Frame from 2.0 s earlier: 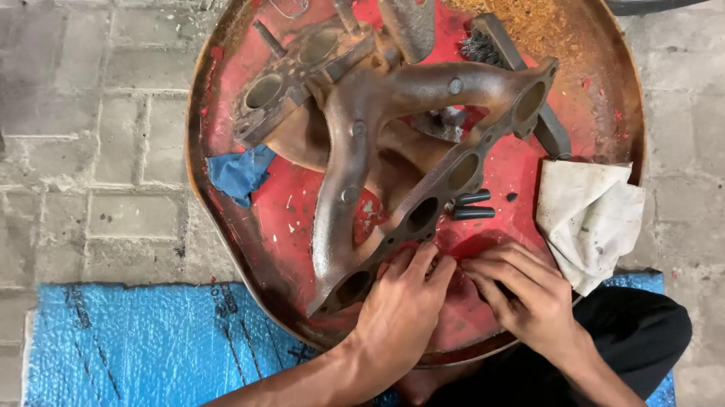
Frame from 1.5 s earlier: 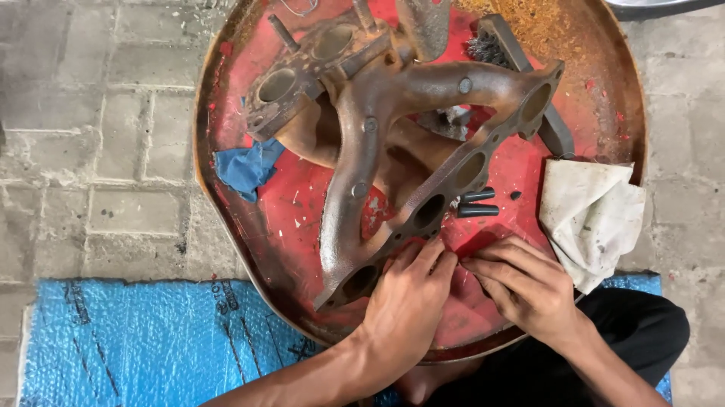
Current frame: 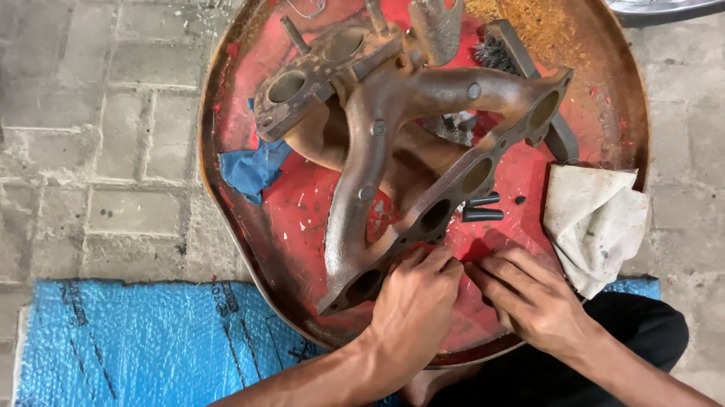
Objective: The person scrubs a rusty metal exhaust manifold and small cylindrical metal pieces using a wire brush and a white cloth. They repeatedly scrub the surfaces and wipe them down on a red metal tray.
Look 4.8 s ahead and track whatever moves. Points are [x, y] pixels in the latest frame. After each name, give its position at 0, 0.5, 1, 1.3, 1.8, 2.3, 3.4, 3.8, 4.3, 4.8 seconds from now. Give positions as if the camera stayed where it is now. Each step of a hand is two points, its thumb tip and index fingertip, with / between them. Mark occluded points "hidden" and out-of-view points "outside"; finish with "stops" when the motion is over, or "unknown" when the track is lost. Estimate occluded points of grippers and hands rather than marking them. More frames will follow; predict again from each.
small black abrasive scrap: hidden hidden hidden [510, 237] [483, 158] [475, 169] [528, 137] [473, 122] [495, 158] [514, 140]
small cylindrical metal piece: hidden hidden hidden [523, 219] hidden hidden [518, 156] [502, 154] [506, 168] hidden
left hand: [462, 326]/[447, 292] [432, 286]/[446, 285] [475, 270]/[478, 269] [509, 252]/[507, 233] [459, 159]/[476, 146] [460, 168]/[470, 167] [516, 141]/[527, 117] [458, 118]/[464, 114] [478, 148]/[487, 148] [500, 154]/[522, 119]
right hand: [487, 290]/[476, 270] [495, 266]/[496, 259] [515, 250]/[528, 247] [554, 225]/[531, 219] [495, 155]/[482, 142] [488, 172]/[487, 162] [514, 161]/[524, 149] [517, 149]/[550, 139] [519, 161]/[521, 162] [515, 162]/[529, 156]

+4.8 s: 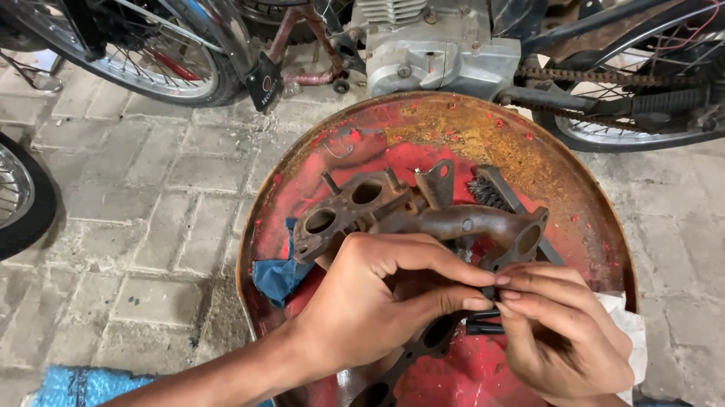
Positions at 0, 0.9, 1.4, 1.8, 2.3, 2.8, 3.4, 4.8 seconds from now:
small black abrasive scrap: [489, 293] [487, 285] [489, 284] [476, 269] [478, 293] hidden hidden [510, 310]
left hand: [480, 302]/[493, 277] [480, 277]/[489, 267] [467, 267]/[498, 268] [475, 281]/[484, 253] [472, 298]/[482, 278] [471, 301]/[479, 296] [476, 304]/[478, 293] [488, 344]/[509, 331]
right hand: [499, 298]/[509, 294] [497, 291]/[508, 289] [497, 293]/[508, 289] [483, 271]/[485, 275] [475, 296]/[500, 312] [493, 302]/[492, 297] [488, 296]/[492, 303] [535, 319]/[524, 304]

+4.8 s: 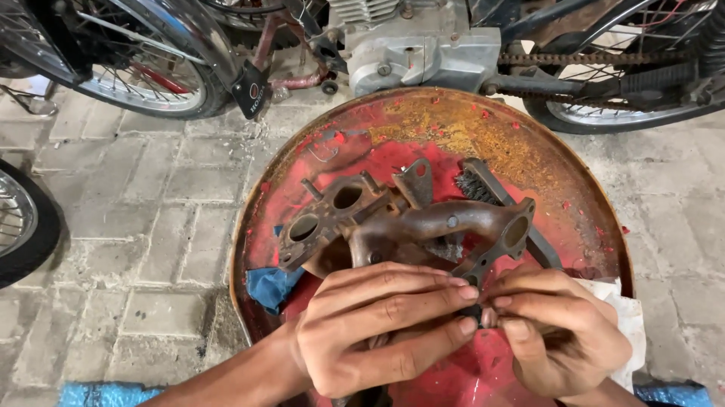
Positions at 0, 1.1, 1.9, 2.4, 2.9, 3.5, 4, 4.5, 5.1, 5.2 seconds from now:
small black abrasive scrap: [472, 312] [471, 305] hidden hidden hidden [476, 358] stops
small black abrasive scrap: hidden hidden [517, 308] hidden hidden [386, 235] [393, 239] [401, 244] [436, 244] [435, 249]
small cylindrical metal piece: [488, 315] hidden [539, 312] [535, 311] hidden hidden [437, 260] [446, 252] [463, 251] [460, 252]
left hand: [451, 346]/[474, 333] [441, 334]/[471, 323] outside/[492, 394] [496, 353]/[516, 346] [532, 314]/[558, 307] [374, 239]/[370, 232] [364, 259]/[385, 253] [389, 243]/[394, 226] [416, 251]/[437, 224] [416, 255]/[437, 229]
right hand: [514, 316]/[505, 300] [501, 350]/[490, 326] [549, 304]/[546, 305] [546, 301]/[545, 305] [601, 297]/[596, 296] [437, 257]/[449, 254] [439, 277]/[456, 279] [452, 262]/[475, 280] [464, 258]/[471, 254] [463, 259]/[473, 255]

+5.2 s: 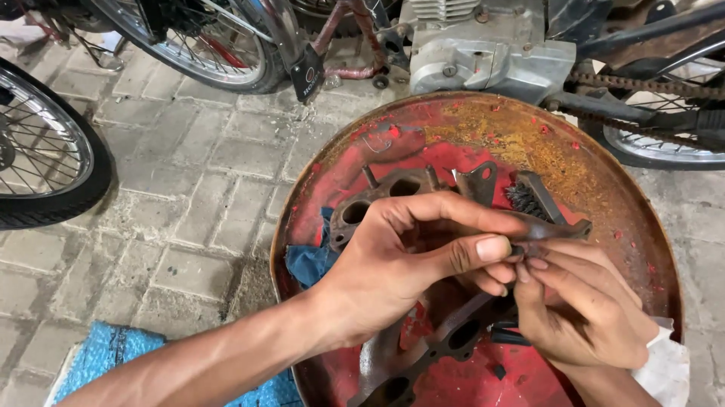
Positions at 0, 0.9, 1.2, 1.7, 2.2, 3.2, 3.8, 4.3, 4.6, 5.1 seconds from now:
small black abrasive scrap: [515, 249] hidden hidden hidden hidden hidden outside outside [528, 401] hidden
small cylindrical metal piece: [521, 258] hidden hidden hidden hidden hidden hidden [562, 361] [570, 369] hidden
left hand: [500, 251]/[520, 229] [521, 298]/[515, 302] outside [462, 402]/[486, 398] [467, 394]/[481, 393] [492, 404]/[492, 397] outside/[617, 402] outside outside/[534, 404] outside
right hand: [524, 265]/[535, 264] [562, 236]/[572, 232] [592, 227]/[604, 222] [521, 380]/[526, 383] [524, 367]/[528, 364] [525, 384]/[533, 381] [524, 397]/[526, 389] [572, 365]/[577, 342] [585, 371]/[587, 363] [561, 378]/[566, 363]

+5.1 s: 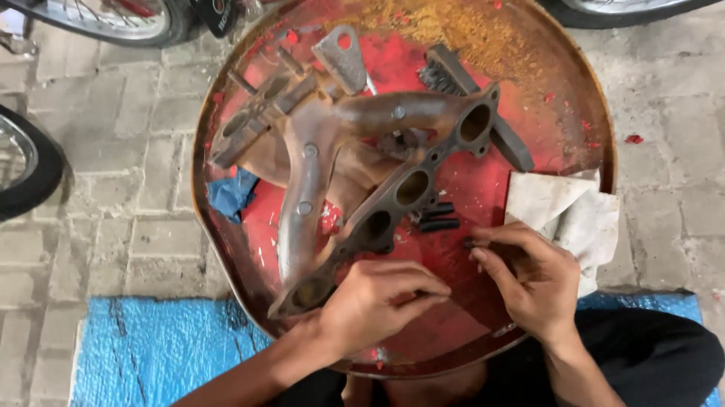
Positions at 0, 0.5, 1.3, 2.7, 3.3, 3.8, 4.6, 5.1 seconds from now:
small black abrasive scrap: hidden hidden hidden [405, 267] [390, 278] [324, 249] [322, 239] [312, 247]
small cylindrical metal piece: hidden hidden hidden [452, 261] [411, 271] [332, 236] [361, 241] [364, 247]
left hand: [445, 298]/[448, 293] [419, 274]/[419, 273] [412, 266]/[409, 267] [406, 285]/[392, 266] [381, 288]/[379, 258] [317, 268]/[317, 240] [318, 241]/[320, 230] [302, 244]/[312, 238]
right hand: [474, 250]/[477, 234] [460, 257]/[458, 256] [447, 258]/[445, 253] [462, 254]/[467, 250] [426, 271]/[436, 264] [357, 219]/[360, 214] [369, 251]/[373, 233] [372, 258]/[376, 240]

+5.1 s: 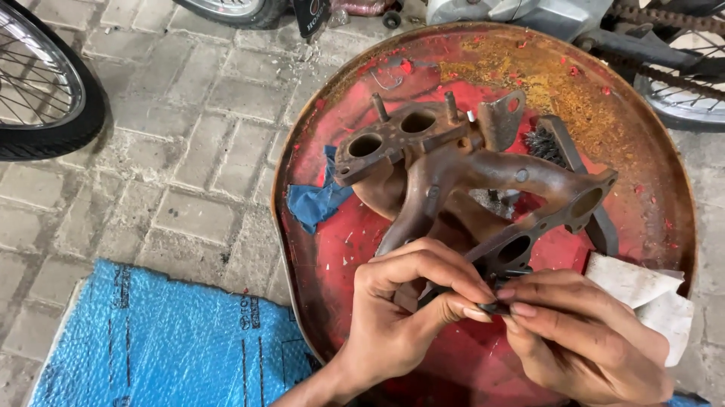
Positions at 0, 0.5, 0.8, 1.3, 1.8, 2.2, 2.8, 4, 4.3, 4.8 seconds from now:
small black abrasive scrap: [489, 308] [491, 308] [490, 306] [488, 306] [489, 307] [497, 307] [493, 311] [500, 316] [500, 319] [506, 318]
left hand: [482, 303]/[483, 296] [484, 302]/[484, 297] [487, 302]/[487, 294] [487, 300]/[483, 293] [485, 296]/[486, 293] [492, 296]/[495, 292] [484, 292]/[489, 295] [497, 295]/[495, 305] [499, 305]/[495, 310] [486, 291]/[502, 306]
right hand: [509, 321]/[525, 307] [512, 327]/[523, 309] [512, 323]/[520, 307] [512, 325]/[518, 305] [512, 331]/[520, 311] [510, 333]/[521, 316] [511, 329]/[520, 320] [509, 334]/[515, 315] stops

